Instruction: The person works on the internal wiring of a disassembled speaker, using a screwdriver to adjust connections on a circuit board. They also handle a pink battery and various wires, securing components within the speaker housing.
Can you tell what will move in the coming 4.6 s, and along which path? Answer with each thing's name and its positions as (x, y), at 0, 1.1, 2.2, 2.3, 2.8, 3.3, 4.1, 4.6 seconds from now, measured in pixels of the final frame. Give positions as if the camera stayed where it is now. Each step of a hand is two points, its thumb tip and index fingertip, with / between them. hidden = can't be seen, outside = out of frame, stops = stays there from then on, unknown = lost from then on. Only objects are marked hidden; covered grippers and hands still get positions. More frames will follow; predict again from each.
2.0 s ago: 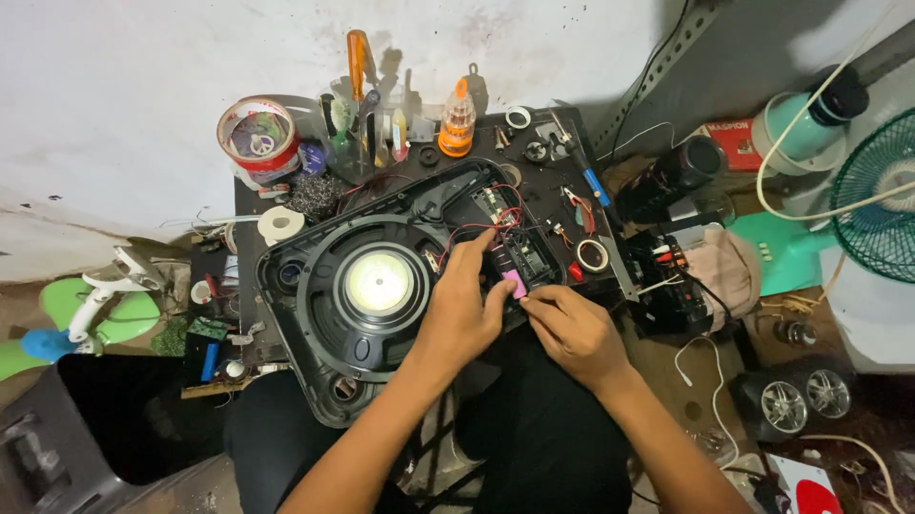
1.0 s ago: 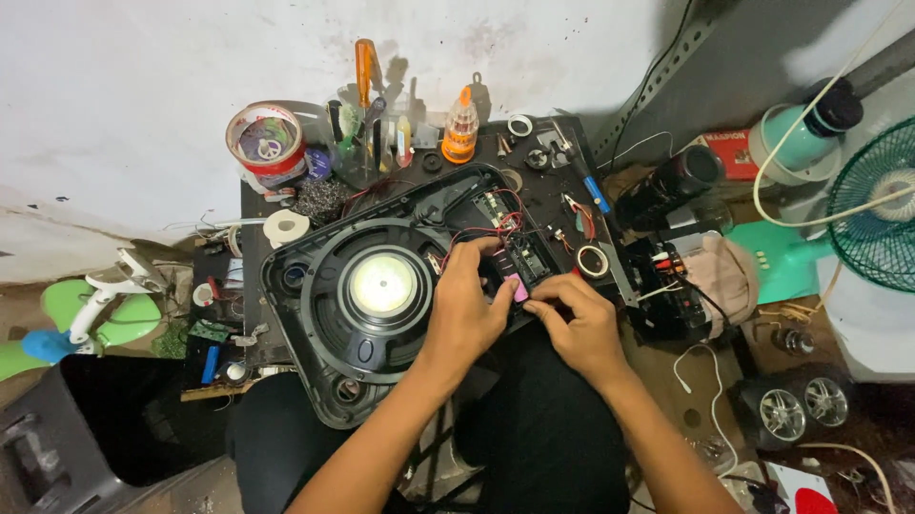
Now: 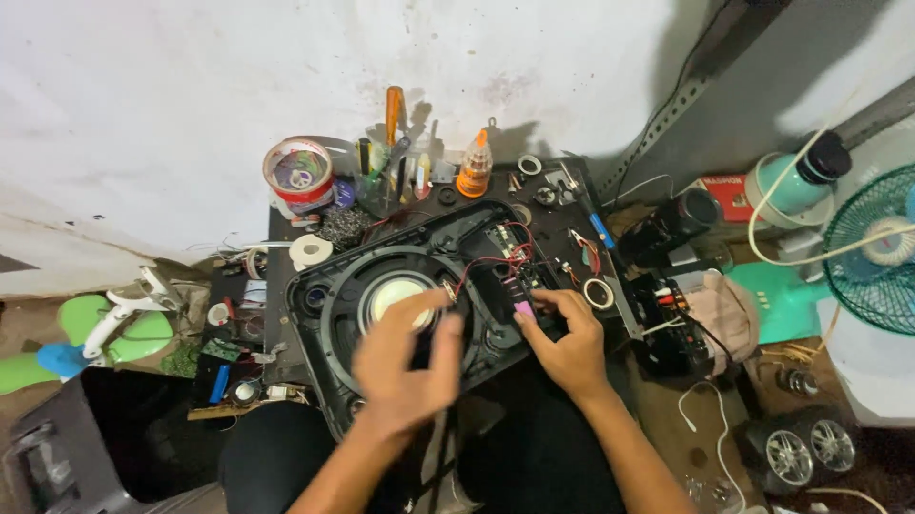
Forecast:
pink battery with black tape: (520, 301) (497, 259) (535, 325) stops
left hand: (449, 318)/(444, 297) (310, 260)/(295, 244) (266, 329)/(251, 314) (292, 340)/(277, 338) (305, 340)/(292, 339) (295, 323)/(287, 320) (285, 329)/(256, 312) (481, 371)/(488, 364)
right hand: (520, 316)/(530, 295) (525, 316)/(536, 306) (567, 300)/(572, 290) (568, 303)/(569, 288) (568, 324)/(567, 303) (563, 343)/(566, 321) (550, 347)/(549, 343) (531, 365)/(535, 364)

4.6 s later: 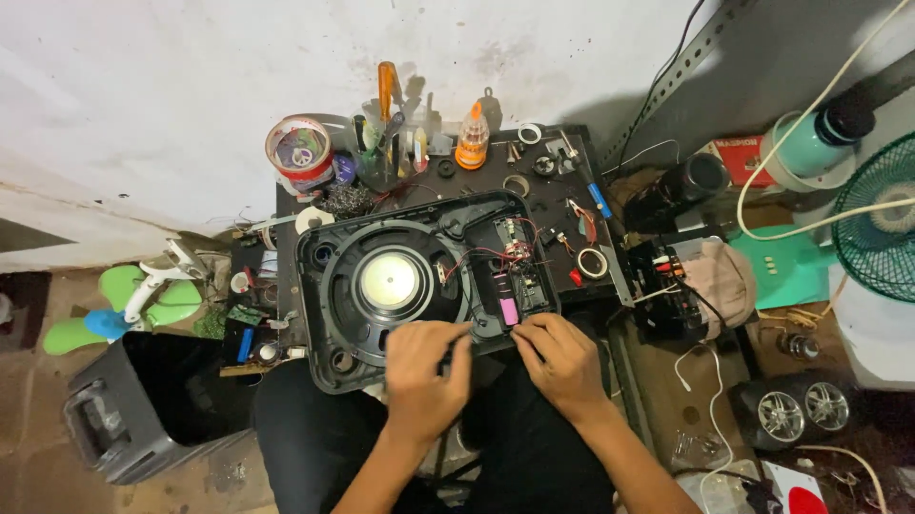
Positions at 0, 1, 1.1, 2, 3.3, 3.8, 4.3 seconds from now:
left hand: (464, 336)/(470, 330) (512, 309)/(493, 305) (509, 308)/(492, 305) (508, 308)/(491, 308) (502, 321)/(495, 271) (506, 313)/(498, 274) (510, 311)/(496, 278)

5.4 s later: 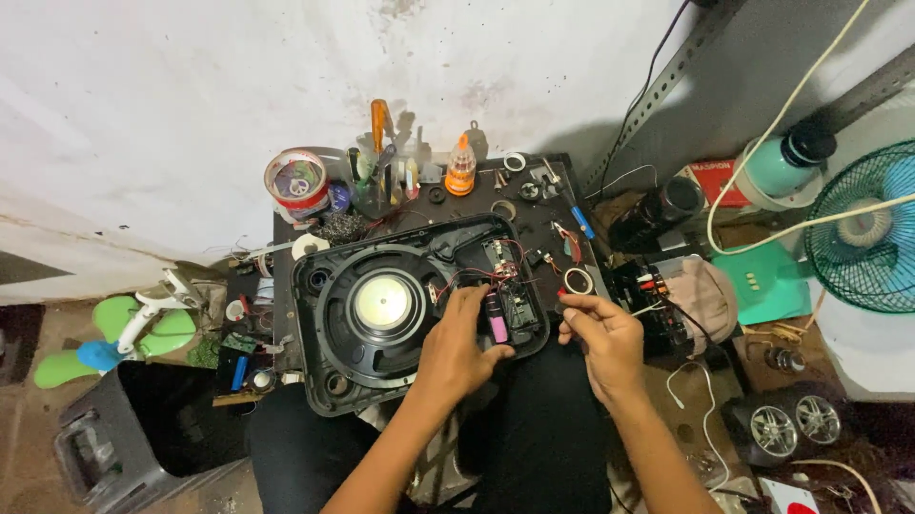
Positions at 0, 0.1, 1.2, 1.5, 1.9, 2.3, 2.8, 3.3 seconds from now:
left hand: (512, 353)/(488, 289) (506, 350)/(486, 287) (504, 323)/(484, 286) (505, 322)/(491, 292) (502, 318)/(489, 292) (495, 321)/(483, 291) (464, 321)/(482, 292) (461, 322)/(474, 290)
right hand: (566, 313)/(562, 298) (568, 309)/(563, 295) (549, 301)/(548, 296) (551, 300)/(548, 296) (550, 303)/(548, 297) (552, 304)/(548, 299) (499, 324)/(515, 313) (492, 313)/(513, 308)

